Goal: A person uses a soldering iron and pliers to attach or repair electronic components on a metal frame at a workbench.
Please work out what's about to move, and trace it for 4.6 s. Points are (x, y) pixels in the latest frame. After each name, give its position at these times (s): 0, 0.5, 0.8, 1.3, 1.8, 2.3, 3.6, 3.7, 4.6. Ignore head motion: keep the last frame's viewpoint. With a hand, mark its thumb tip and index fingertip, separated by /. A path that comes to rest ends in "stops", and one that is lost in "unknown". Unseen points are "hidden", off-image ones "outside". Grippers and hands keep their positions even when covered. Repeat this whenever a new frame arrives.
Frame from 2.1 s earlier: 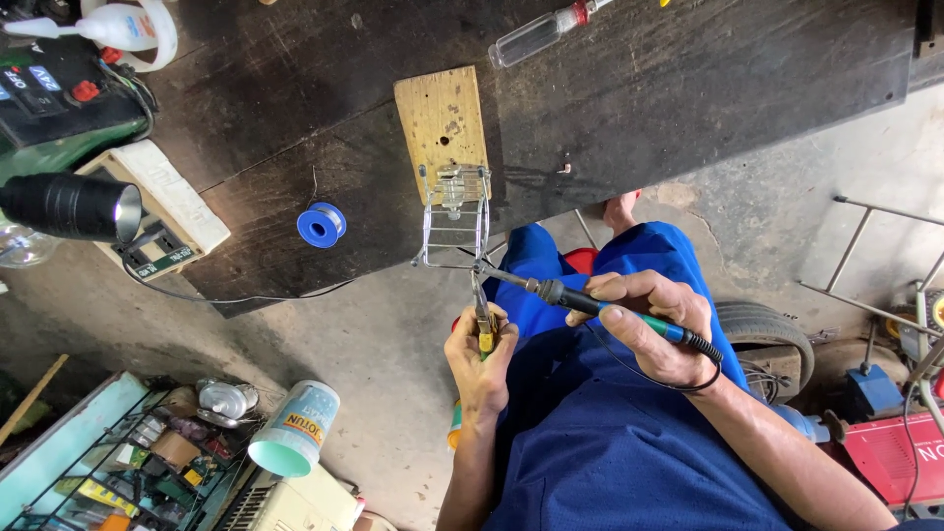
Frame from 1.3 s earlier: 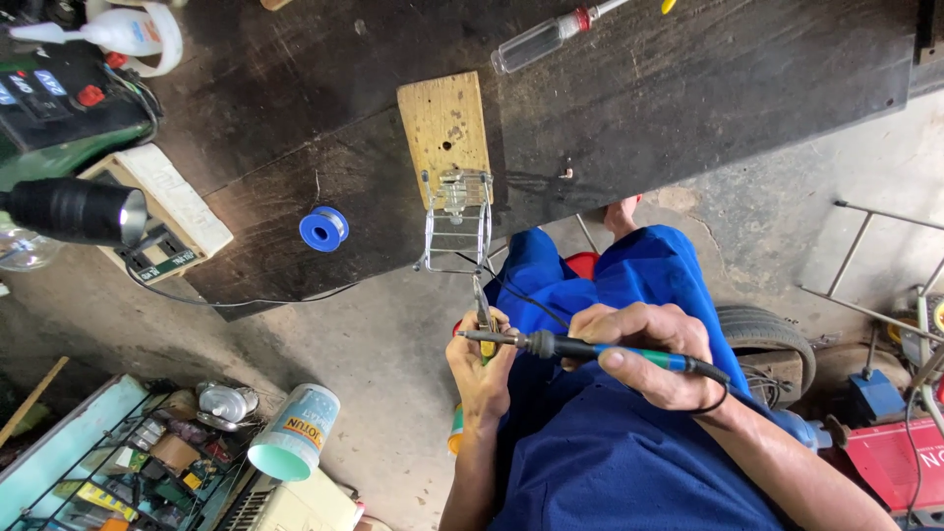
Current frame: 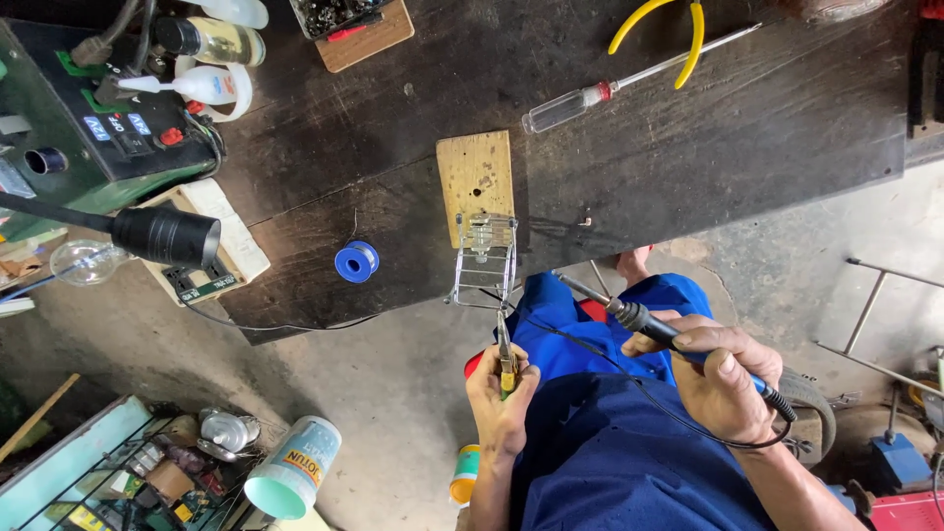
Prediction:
black and blue soldering iron: (662, 332) (652, 333) (648, 334) (630, 348) (615, 344) stops
right hand: (719, 361)/(683, 343) (708, 360)/(669, 350) (704, 361)/(665, 348) (665, 363)/(636, 333) (640, 355)/(613, 331) (635, 352)/(607, 338) stops

